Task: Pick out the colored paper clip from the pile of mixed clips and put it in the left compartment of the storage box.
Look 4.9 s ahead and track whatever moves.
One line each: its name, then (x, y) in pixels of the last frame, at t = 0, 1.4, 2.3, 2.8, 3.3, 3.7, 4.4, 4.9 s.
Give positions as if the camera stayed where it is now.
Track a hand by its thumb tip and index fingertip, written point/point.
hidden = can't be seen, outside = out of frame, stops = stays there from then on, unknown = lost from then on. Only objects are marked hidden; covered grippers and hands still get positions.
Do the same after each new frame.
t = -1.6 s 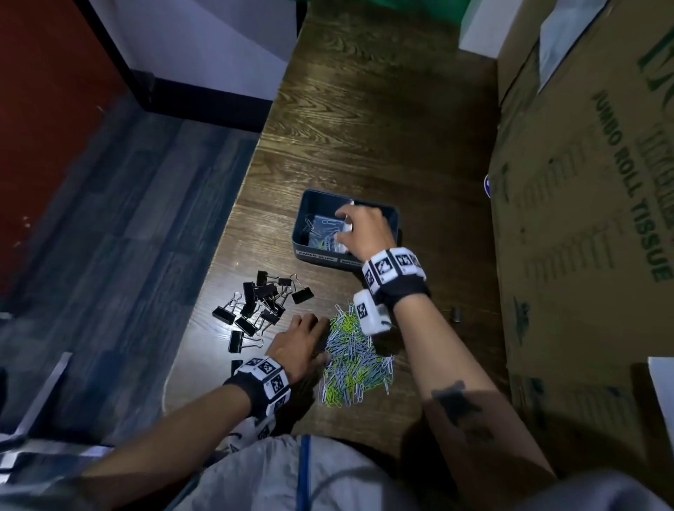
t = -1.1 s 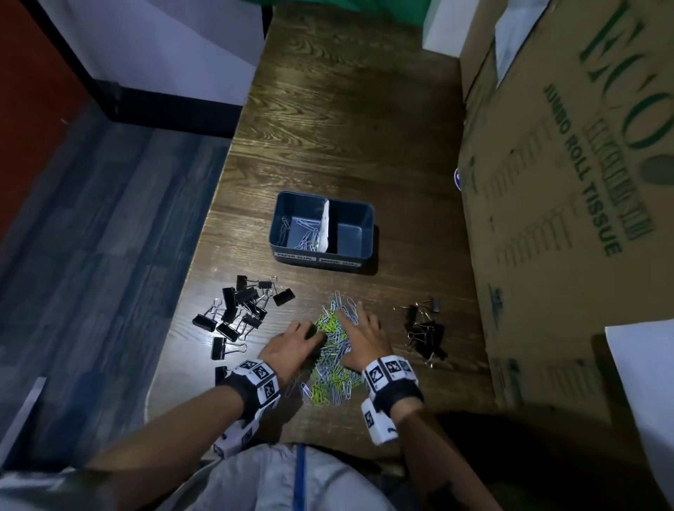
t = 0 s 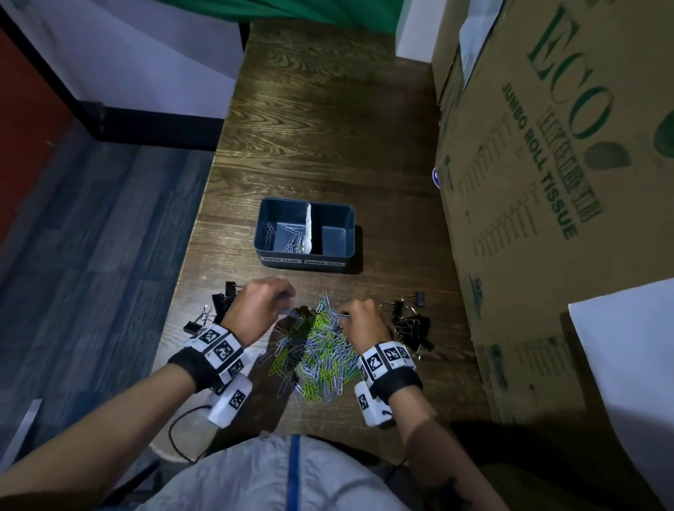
left hand: (291, 303)/(292, 299) (279, 377)/(287, 325) (291, 379)/(295, 330) (302, 398)/(304, 326) (290, 353)/(307, 332) (297, 326)/(301, 330) (277, 237)/(281, 227) (276, 346)/(279, 325)
right hand: (341, 318)/(336, 312) (320, 328)/(329, 289) (326, 391)/(341, 339) (329, 401)/(337, 326) (338, 356)/(325, 329) (343, 331)/(336, 325) (316, 265)/(311, 262) (301, 259)/(297, 254)

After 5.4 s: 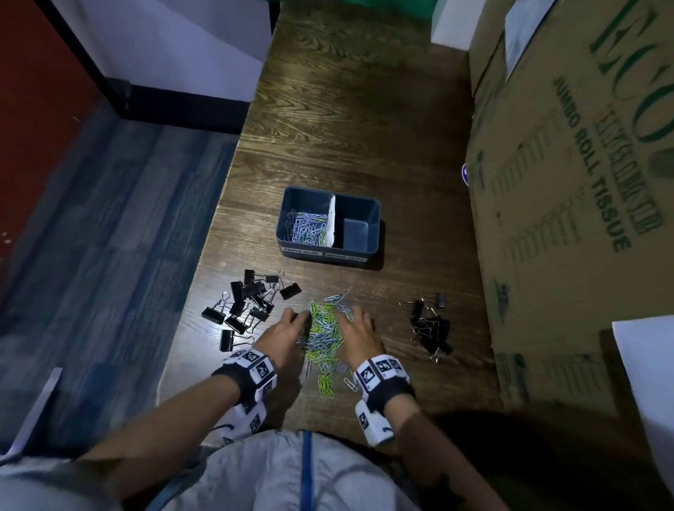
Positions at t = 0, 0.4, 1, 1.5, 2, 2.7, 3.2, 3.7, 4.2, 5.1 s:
left hand: (295, 352)/(311, 311) (306, 336)/(312, 328) (299, 269)/(306, 266) (294, 255)/(300, 252) (325, 350)/(315, 309) (295, 348)/(308, 332) (309, 303)/(315, 298) (305, 230)/(307, 217) (291, 345)/(282, 320) (299, 341)/(307, 338)
right hand: (342, 354)/(334, 312) (348, 337)/(341, 318) (354, 315)/(351, 315) (337, 226)/(332, 227) (331, 271)/(328, 267) (333, 343)/(328, 322) (341, 322)/(340, 317) (333, 270)/(335, 263) (317, 227)/(323, 214) (350, 350)/(338, 330)

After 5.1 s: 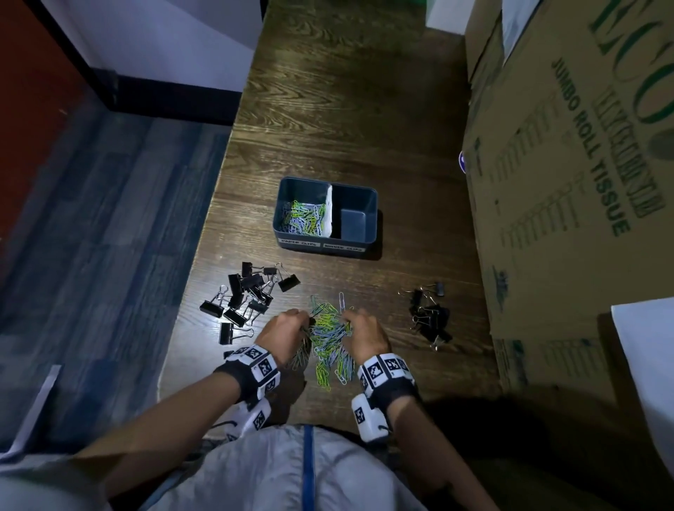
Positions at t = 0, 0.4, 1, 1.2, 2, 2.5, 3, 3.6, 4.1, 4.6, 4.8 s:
pile of colored paper clips: (327, 341) (331, 340) (331, 340) (331, 340) (329, 347) (327, 345) (331, 347) (331, 347) (344, 350) (330, 345) (329, 344)
left hand: (299, 332)/(306, 329) (293, 306)/(303, 305) (296, 247)/(297, 235) (292, 312)/(295, 303) (303, 350)/(319, 316) (297, 331)/(303, 324) (305, 255)/(306, 247) (297, 282)/(302, 275) (347, 350)/(341, 305) (307, 357)/(327, 321) (297, 346)/(316, 326)
right hand: (350, 340)/(337, 320) (360, 330)/(348, 324) (339, 259)/(330, 254) (324, 197)/(312, 189) (342, 364)/(339, 312) (354, 330)/(343, 327) (358, 322)/(349, 326) (326, 217)/(317, 219) (343, 292)/(343, 276) (337, 377)/(336, 322) (345, 355)/(339, 325)

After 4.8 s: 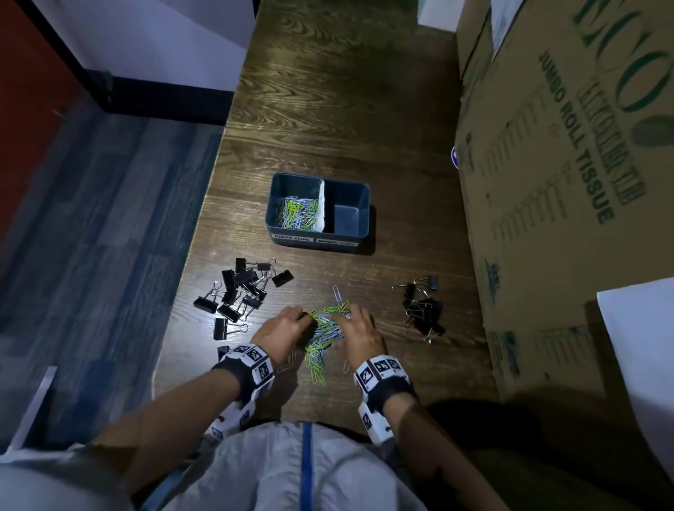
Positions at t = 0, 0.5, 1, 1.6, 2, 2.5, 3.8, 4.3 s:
left hand: (292, 340)/(310, 320) (300, 316)/(304, 309) (294, 216)/(296, 208) (277, 326)/(281, 315) (277, 355)/(280, 328) (295, 365)/(291, 345) (284, 303)/(294, 304) (291, 251)/(296, 247)
right hand: (339, 348)/(333, 319) (349, 323)/(341, 315) (348, 307)/(344, 301) (308, 218)/(314, 200) (349, 370)/(351, 317) (345, 364)/(353, 321) (351, 333)/(340, 333) (331, 276)/(326, 271)

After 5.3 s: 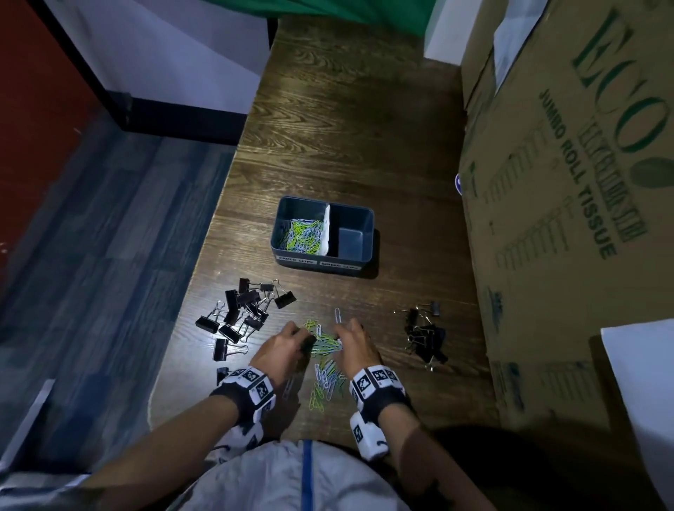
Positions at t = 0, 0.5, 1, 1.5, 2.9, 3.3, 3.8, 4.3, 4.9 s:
left hand: (299, 357)/(311, 337) (294, 329)/(301, 324) (306, 225)/(304, 208) (280, 352)/(289, 344) (306, 403)/(295, 383) (316, 384)/(305, 341) (299, 358)/(314, 336) (289, 344)/(304, 337) (300, 220)/(309, 213)
right hand: (340, 355)/(329, 333) (348, 339)/(342, 332) (341, 328)/(338, 320) (310, 228)/(312, 219) (325, 414)/(338, 365) (321, 393)/(339, 345) (324, 374)/(331, 340) (344, 353)/(341, 354) (344, 329)/(340, 331)

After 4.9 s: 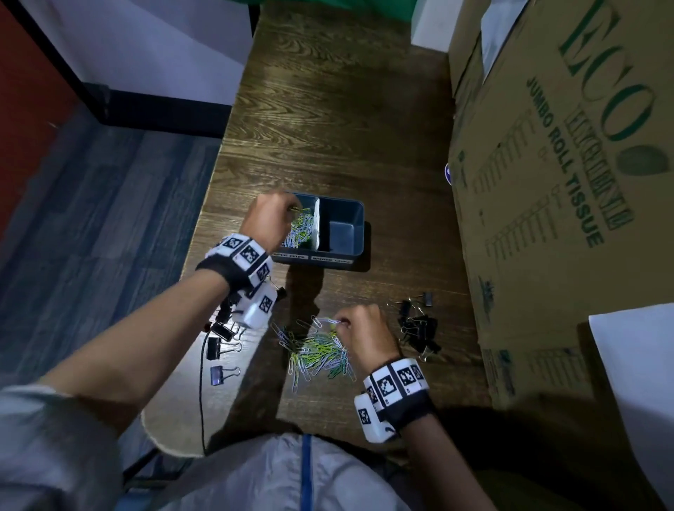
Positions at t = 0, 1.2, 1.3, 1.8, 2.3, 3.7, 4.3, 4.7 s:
left hand: (290, 215)/(299, 208) (295, 370)/(313, 335) (292, 365)/(312, 338) (287, 355)/(295, 353) (287, 305)/(293, 305) (310, 383)/(312, 336) (281, 398)/(288, 347) (295, 369)/(294, 347)
right hand: (337, 323)/(334, 326) (333, 372)/(312, 331) (334, 367)/(314, 335) (340, 348)/(326, 345) (344, 342)/(333, 336) (328, 360)/(319, 320) (338, 400)/(341, 346) (330, 376)/(337, 334)

